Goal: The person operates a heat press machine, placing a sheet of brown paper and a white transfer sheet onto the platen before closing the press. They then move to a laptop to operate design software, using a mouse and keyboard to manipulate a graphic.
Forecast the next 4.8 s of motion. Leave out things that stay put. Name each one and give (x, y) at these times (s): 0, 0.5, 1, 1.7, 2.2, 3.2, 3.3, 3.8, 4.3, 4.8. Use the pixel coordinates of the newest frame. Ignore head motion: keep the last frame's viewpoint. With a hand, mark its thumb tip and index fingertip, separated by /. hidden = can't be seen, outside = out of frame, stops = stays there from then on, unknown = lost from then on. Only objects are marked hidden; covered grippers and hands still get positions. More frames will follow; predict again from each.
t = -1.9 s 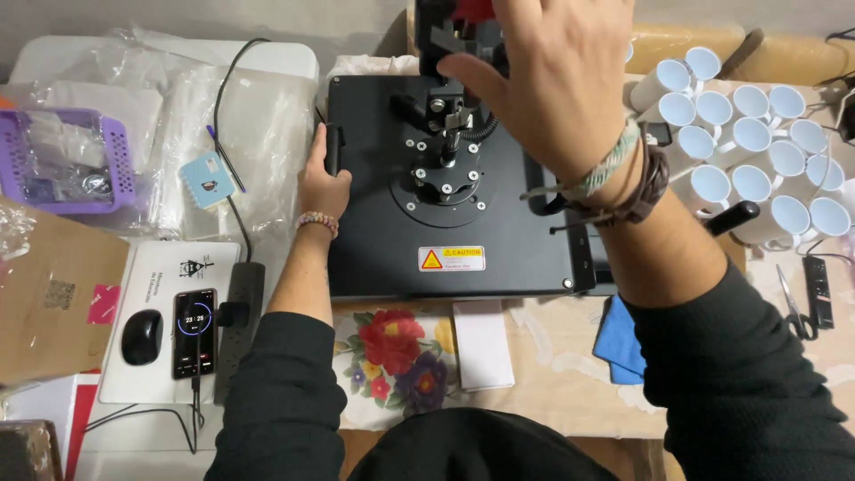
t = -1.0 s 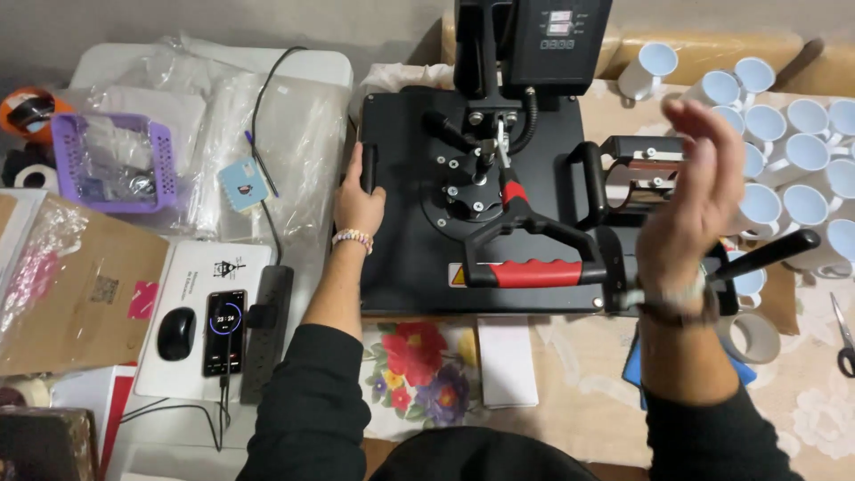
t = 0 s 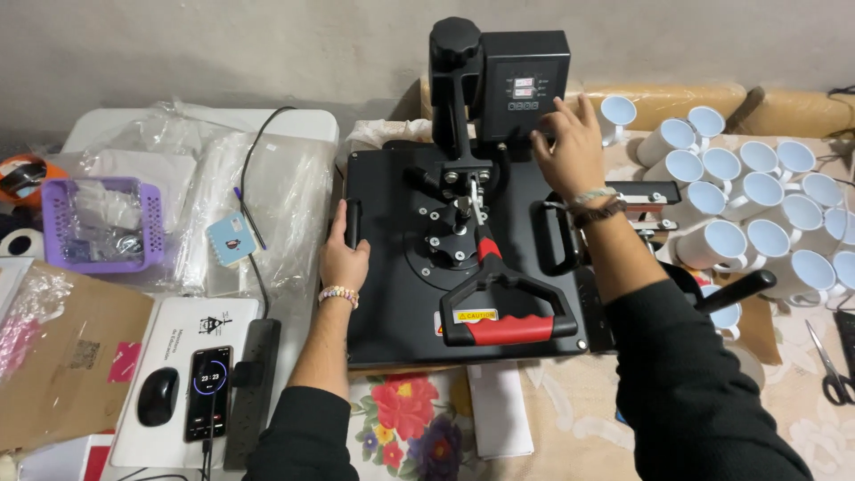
left hand: (365, 244)/(342, 199) (369, 286)/(362, 269) (675, 464)/(682, 451) (699, 430)/(701, 445) unknown
right hand: (534, 134)/(543, 127) (748, 436)/(747, 428) outside outside/(846, 436) outside outside outside outside stops

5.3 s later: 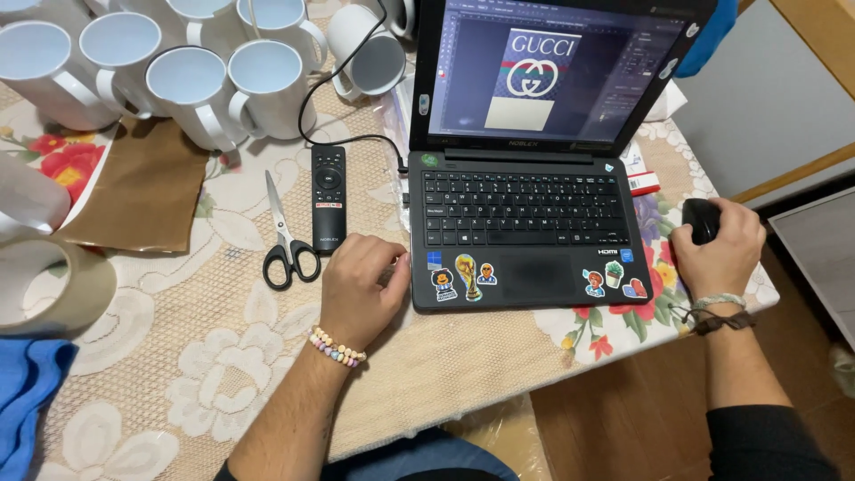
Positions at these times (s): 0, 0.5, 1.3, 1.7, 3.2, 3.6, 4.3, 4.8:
black wireless mouse with sticker: (703, 222) (719, 233) (705, 225) (704, 223) (699, 219) stops
left hand: (406, 255)/(403, 262) (410, 261)/(408, 266) (430, 271)/(416, 250) (420, 266)/(412, 247) (426, 270)/(416, 247) (453, 318)/(421, 230) stops
right hand: (689, 228)/(709, 205) (638, 211)/(632, 183) (704, 209)/(723, 196) (689, 226)/(716, 205) (684, 224)/(706, 203) stops

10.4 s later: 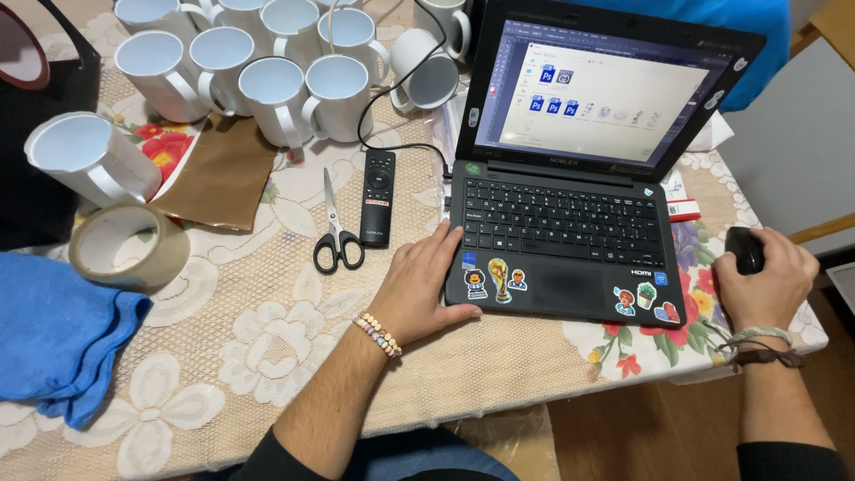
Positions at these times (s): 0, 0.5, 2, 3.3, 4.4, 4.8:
left hand: (480, 316)/(460, 230) (480, 317)/(460, 230) (475, 317)/(464, 274) (476, 317)/(447, 293) stops

